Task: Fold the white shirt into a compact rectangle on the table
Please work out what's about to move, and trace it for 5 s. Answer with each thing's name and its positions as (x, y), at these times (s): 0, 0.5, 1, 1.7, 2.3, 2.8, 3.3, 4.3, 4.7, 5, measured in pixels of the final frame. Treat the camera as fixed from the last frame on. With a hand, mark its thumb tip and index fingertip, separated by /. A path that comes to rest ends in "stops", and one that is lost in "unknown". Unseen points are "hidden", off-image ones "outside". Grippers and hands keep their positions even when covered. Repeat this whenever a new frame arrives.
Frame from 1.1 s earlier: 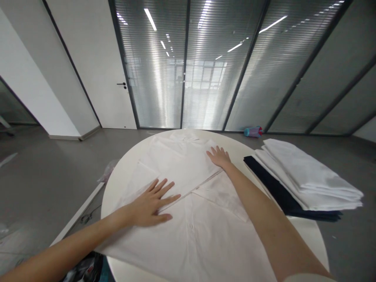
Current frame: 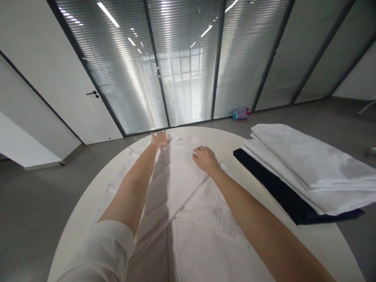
white button-up shirt: (179, 208) (176, 210) (177, 205) (177, 213) (176, 226) (173, 235) (177, 239) (169, 219) (164, 222) (150, 232)
left hand: (168, 141)/(167, 132) (168, 153)/(168, 151) (184, 149)/(183, 142) (168, 161)/(169, 151) outside outside outside outside outside outside
right hand: (195, 154)/(194, 153) (195, 154)/(195, 153) (196, 154)/(194, 153) (195, 154)/(194, 152) (195, 153)/(195, 150) (179, 166)/(179, 162) (199, 160)/(198, 157) (206, 149)/(206, 149) (198, 145)/(200, 145) (181, 141)/(183, 142)

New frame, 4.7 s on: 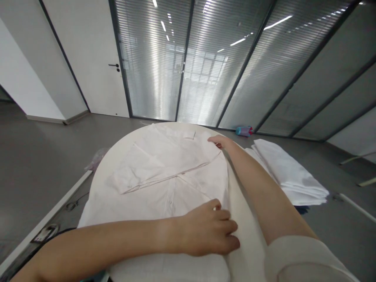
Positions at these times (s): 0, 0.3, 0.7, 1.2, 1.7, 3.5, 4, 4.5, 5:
white button-up shirt: (172, 186) (162, 189) (159, 189) (157, 188) (158, 193) (183, 187) (185, 188) (195, 191) (194, 192)
left hand: (228, 239)/(223, 241) (187, 248)/(177, 253) (179, 256)/(173, 259) (171, 257)/(161, 259) (86, 213)/(88, 200) (174, 133)/(173, 130) (179, 135)/(179, 132) (194, 157)/(192, 151) outside/(232, 239)
right hand: (207, 142)/(208, 143) (194, 134)/(196, 136) (183, 137)/(187, 136) (180, 134)/(183, 134) (172, 161)/(174, 152) unknown

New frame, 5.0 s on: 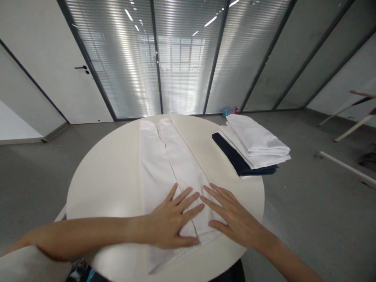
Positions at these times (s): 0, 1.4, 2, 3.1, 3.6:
left hand: (197, 252)/(208, 209) (140, 181)/(147, 187) (141, 189)/(137, 168) (157, 186)/(158, 167) (165, 130)/(164, 126)
right hand: (211, 221)/(202, 196) (196, 177)/(197, 181) (199, 175)/(198, 177) (186, 200)/(185, 176) (176, 127)/(175, 121)

